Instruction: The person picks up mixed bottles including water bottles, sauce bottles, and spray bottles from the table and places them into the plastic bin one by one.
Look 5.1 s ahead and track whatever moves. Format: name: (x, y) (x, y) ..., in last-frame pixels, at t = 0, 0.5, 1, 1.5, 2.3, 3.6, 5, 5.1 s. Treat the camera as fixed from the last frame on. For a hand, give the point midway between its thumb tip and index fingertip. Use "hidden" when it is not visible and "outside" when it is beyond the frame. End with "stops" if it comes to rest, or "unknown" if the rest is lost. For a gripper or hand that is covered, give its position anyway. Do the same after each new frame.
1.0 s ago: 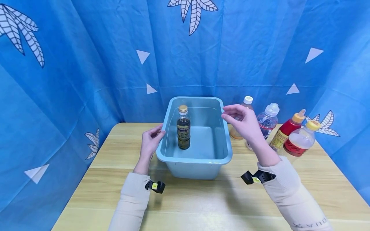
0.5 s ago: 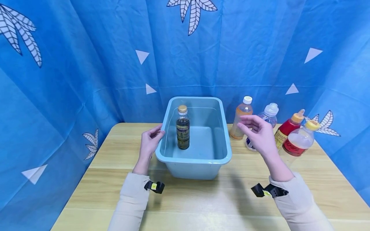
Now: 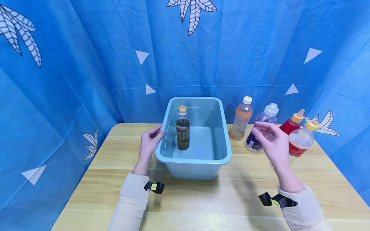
clear cola bottle with red label and yellow cap: (295, 146) (295, 146) (295, 146) (295, 146) (295, 146) (295, 147) (285, 147) (283, 147)
right hand: (254, 127) (272, 132) (286, 136) (302, 135) (316, 130) (309, 125) (296, 123) (294, 123)

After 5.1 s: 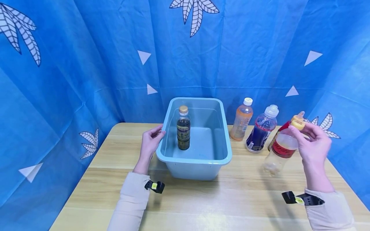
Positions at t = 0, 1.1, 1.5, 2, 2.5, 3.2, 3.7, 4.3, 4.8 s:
clear cola bottle with red label and yellow cap: (283, 148) (265, 137) (261, 129) (258, 123) (253, 114) (237, 107) (222, 108) (206, 116) (195, 125)
right hand: (294, 125) (272, 112) (269, 102) (265, 91) (260, 79) (241, 71) (225, 72) (205, 83) (193, 94)

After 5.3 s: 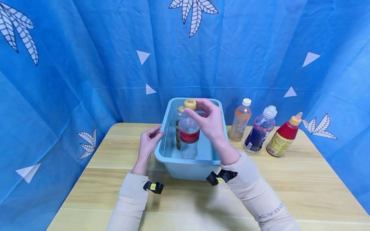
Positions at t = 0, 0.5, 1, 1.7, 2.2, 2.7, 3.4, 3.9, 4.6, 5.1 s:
clear cola bottle with red label and yellow cap: (189, 133) (184, 136) (181, 137) (179, 141) stops
right hand: (185, 105) (181, 111) (177, 114) (174, 120) (173, 122) (173, 122) (172, 123) (175, 121) (186, 122) (198, 128)

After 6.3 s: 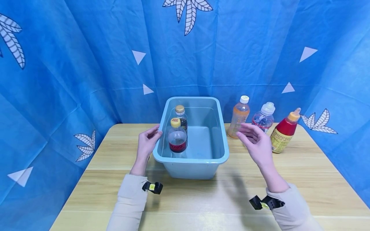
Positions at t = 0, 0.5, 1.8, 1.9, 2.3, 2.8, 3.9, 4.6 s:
right hand: (238, 129) (258, 128) (292, 119) (293, 117) (296, 114) (294, 114) (293, 114) (295, 115)

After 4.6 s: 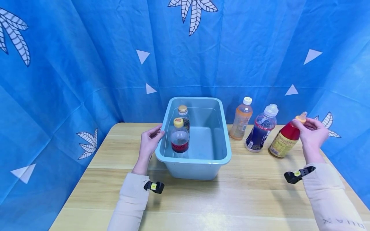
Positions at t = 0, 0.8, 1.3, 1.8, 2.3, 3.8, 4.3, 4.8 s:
red sauce squeeze bottle with yellow label: (287, 137) (283, 142) (278, 144) (271, 140) (261, 132) (232, 103) (220, 101) (216, 105)
right hand: (299, 117) (295, 122) (288, 124) (280, 119) (271, 108) (238, 73) (225, 72) (219, 79)

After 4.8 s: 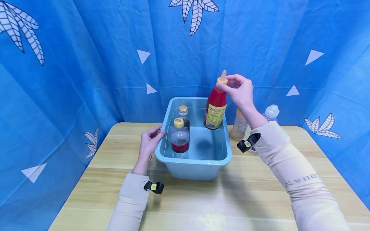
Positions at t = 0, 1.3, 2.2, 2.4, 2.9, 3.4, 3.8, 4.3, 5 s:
red sauce squeeze bottle with yellow label: (216, 105) (209, 114) (206, 118) stops
right hand: (219, 80) (212, 97) (206, 101) (206, 101) (206, 102) (206, 103) (206, 103) (206, 102) (209, 102)

